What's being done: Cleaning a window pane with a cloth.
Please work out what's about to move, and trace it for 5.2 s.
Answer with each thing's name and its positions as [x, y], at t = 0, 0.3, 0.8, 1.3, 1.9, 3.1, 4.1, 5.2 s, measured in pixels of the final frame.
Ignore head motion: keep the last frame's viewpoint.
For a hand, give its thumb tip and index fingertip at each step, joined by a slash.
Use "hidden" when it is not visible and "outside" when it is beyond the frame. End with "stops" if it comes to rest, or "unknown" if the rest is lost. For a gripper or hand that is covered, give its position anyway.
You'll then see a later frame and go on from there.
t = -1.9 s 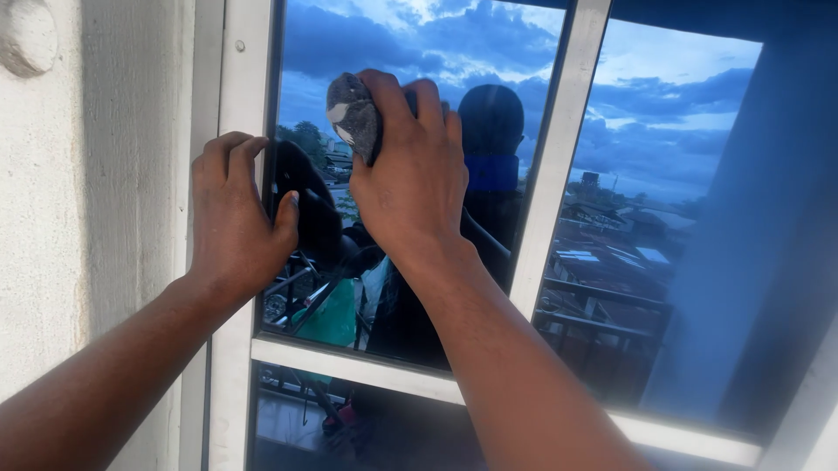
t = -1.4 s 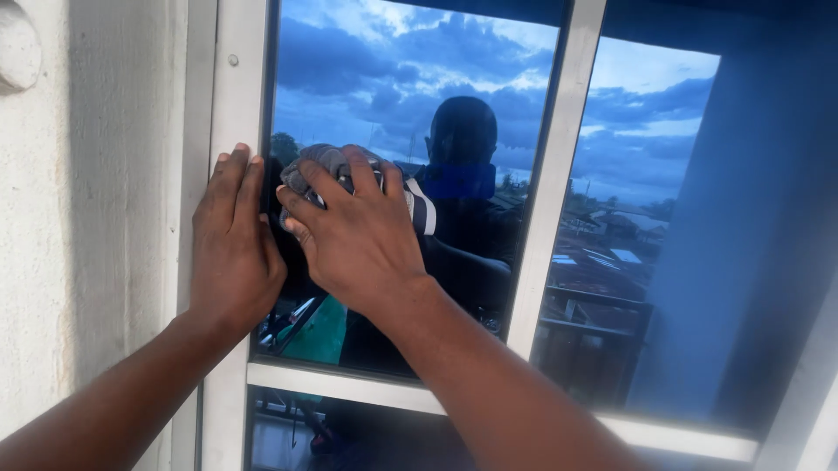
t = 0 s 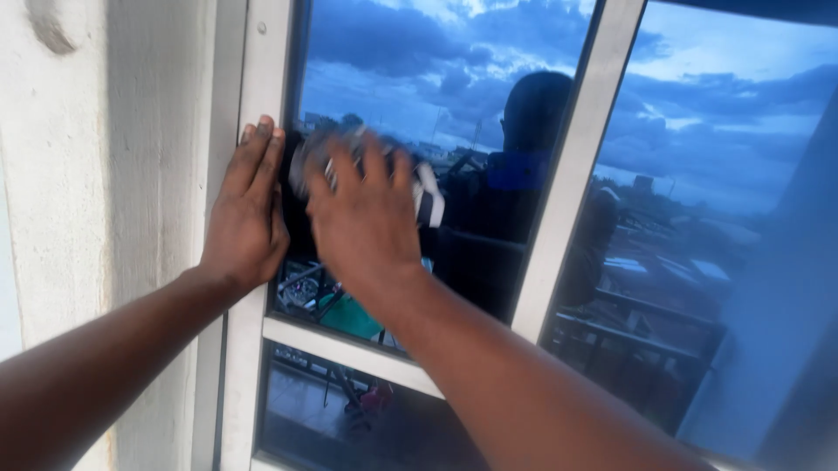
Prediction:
grey cloth with black and white band: [351, 167] [357, 135] [346, 118] [332, 134] [312, 225] [317, 149] [327, 206] [361, 114]
left hand: [272, 191]/[277, 130] [265, 188]/[279, 128] [264, 166]/[273, 129] [252, 158]/[272, 135] [243, 156]/[269, 133] [243, 157]/[271, 135] [257, 165]/[268, 130] [262, 171]/[266, 126]
right hand: [317, 211]/[313, 163] [332, 168]/[326, 127] [333, 160]/[321, 101] [325, 192]/[296, 130] [314, 254]/[283, 251] [313, 188]/[288, 132] [335, 228]/[293, 210] [360, 157]/[361, 84]

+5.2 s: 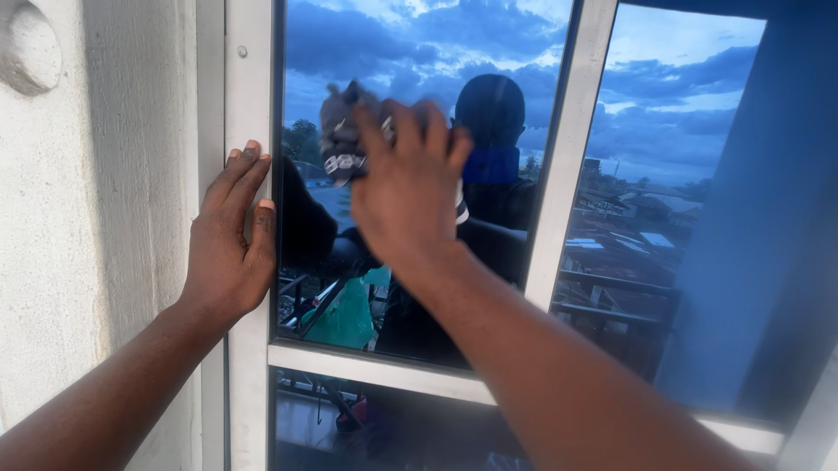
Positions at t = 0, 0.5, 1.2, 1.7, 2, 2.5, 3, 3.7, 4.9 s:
grey cloth with black and white band: [363, 137] [352, 180] [371, 142] [351, 155] [343, 174] [347, 157] [328, 172] [334, 153] [326, 155]
left hand: [265, 202]/[263, 156] [264, 208]/[263, 158] [265, 211]/[262, 155] [266, 212]/[263, 155] [267, 213]/[263, 155] [262, 212]/[262, 155] [255, 211]/[265, 156] [251, 210]/[263, 156] [245, 210]/[264, 154]
right hand: [364, 179]/[362, 108] [354, 221]/[294, 156] [375, 180]/[342, 97] [347, 213]/[330, 153] [338, 226]/[326, 181] [341, 196]/[327, 137] [323, 218]/[303, 162] [347, 176]/[328, 121] [352, 191]/[324, 133]

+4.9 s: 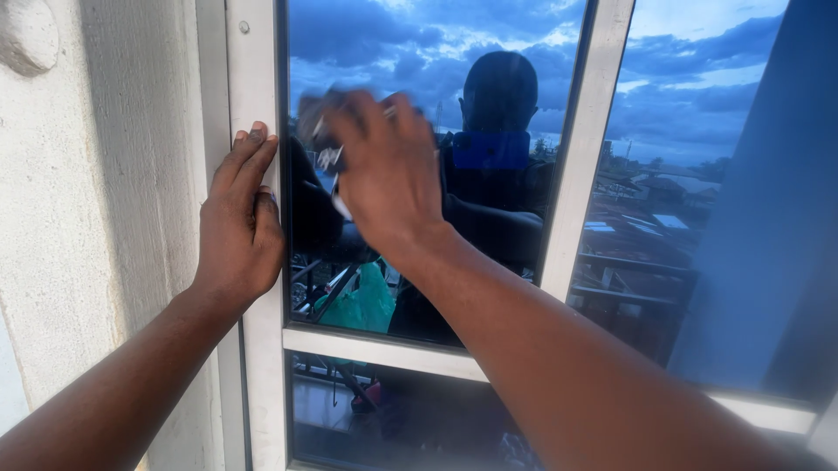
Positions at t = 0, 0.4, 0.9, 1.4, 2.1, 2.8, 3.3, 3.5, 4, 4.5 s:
grey cloth with black and white band: [334, 137] [323, 164] [341, 132] [366, 95] [359, 181] [337, 220] [331, 185] [362, 123] [345, 211] [363, 170]
left hand: [255, 195]/[271, 137] [245, 203]/[270, 139] [251, 205]/[269, 137] [263, 213]/[269, 135] [262, 220]/[267, 138] [264, 211]/[265, 137] stops
right hand: [361, 174]/[332, 114] [350, 182]/[309, 144] [366, 168]/[339, 114] [376, 151]/[362, 71] [394, 211]/[357, 160] [372, 232]/[324, 220] [376, 196]/[324, 159] [387, 159]/[363, 96] [386, 225]/[335, 196] [404, 195]/[365, 141]

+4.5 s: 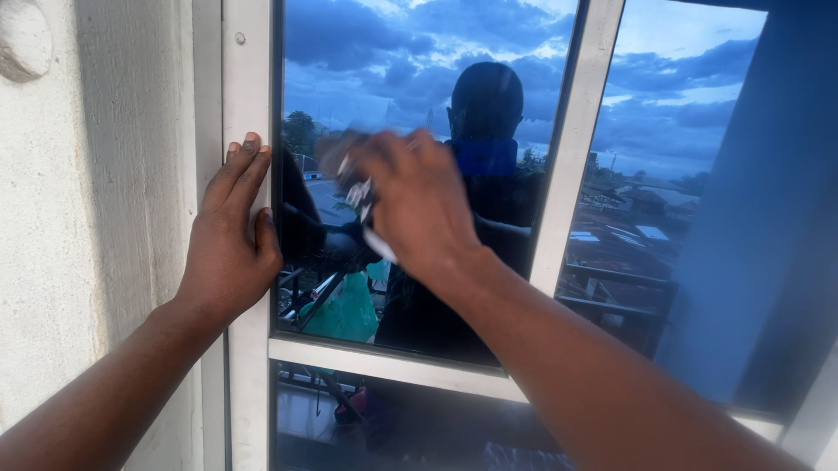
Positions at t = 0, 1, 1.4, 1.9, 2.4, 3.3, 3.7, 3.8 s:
grey cloth with black and white band: [356, 181] [363, 181] [359, 180] [318, 226] [313, 145] [282, 242] [284, 153] [280, 237]
left hand: [254, 219]/[261, 147] [257, 218]/[261, 145] [256, 217]/[262, 146] [257, 216]/[263, 148] [242, 218]/[264, 156] [218, 199]/[257, 153] [218, 190]/[252, 155] [215, 191]/[251, 153]
right hand: [396, 205]/[359, 153] [397, 204]/[370, 156] [394, 207]/[362, 161] [351, 232]/[301, 211] [335, 139]/[291, 122] [302, 259]/[279, 220] [313, 198]/[287, 142] [304, 257]/[270, 210]

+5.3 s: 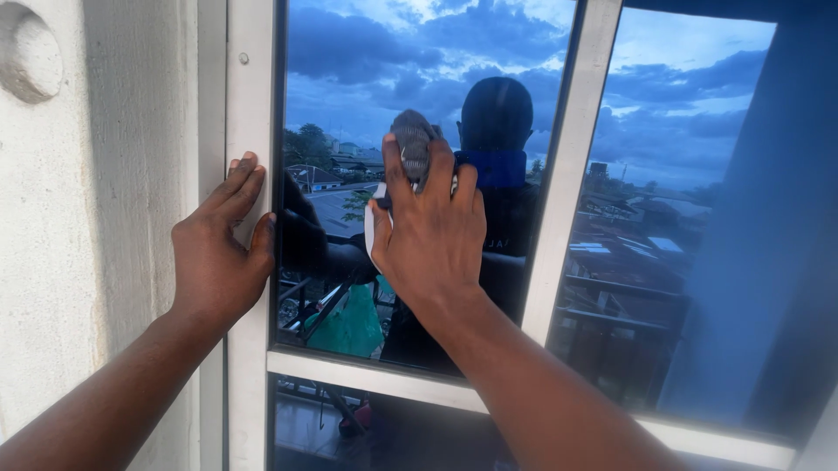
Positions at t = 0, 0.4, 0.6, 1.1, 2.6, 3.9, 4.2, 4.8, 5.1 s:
grey cloth with black and white band: [411, 164] [425, 199] [445, 146] [429, 126] [310, 215] [312, 126] [299, 229] [299, 160] [299, 205]
left hand: [265, 222]/[262, 172] [264, 224]/[261, 172] [265, 224]/[262, 171] [260, 223]/[258, 171] [238, 191]/[248, 145] [231, 162]/[260, 106] [229, 124]/[258, 104] stops
right hand: [382, 211]/[390, 139] [400, 236]/[416, 174] [418, 178]/[450, 112] [419, 167]/[433, 106] [332, 245]/[293, 205] [345, 144]/[297, 103] [321, 250]/[282, 243] [326, 171]/[286, 167] [320, 202]/[278, 194]

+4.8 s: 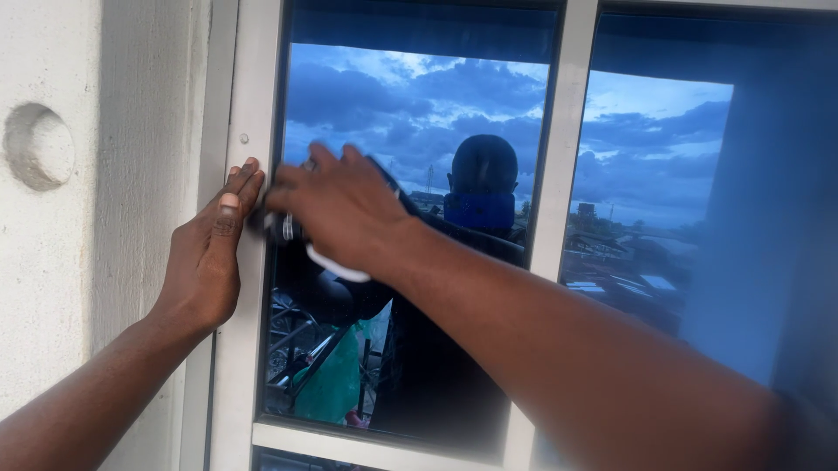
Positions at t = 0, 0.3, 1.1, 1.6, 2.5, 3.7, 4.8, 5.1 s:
grey cloth with black and white band: [295, 222] [293, 263] [360, 209] [326, 241] [343, 135] [350, 115] [327, 102] [314, 163]
left hand: [231, 198]/[261, 172] [233, 197]/[256, 172] [253, 238]/[261, 169] [255, 239]/[262, 170] [252, 238]/[263, 169] [242, 202]/[253, 149] [248, 144]/[284, 88] [250, 154]/[285, 86]
right hand: [320, 231]/[282, 228] [313, 260]/[274, 254] [382, 236]/[374, 182] [337, 255]/[331, 210] [349, 164]/[327, 124] [348, 164]/[336, 109] [335, 148]/[319, 109] [332, 180]/[310, 158]

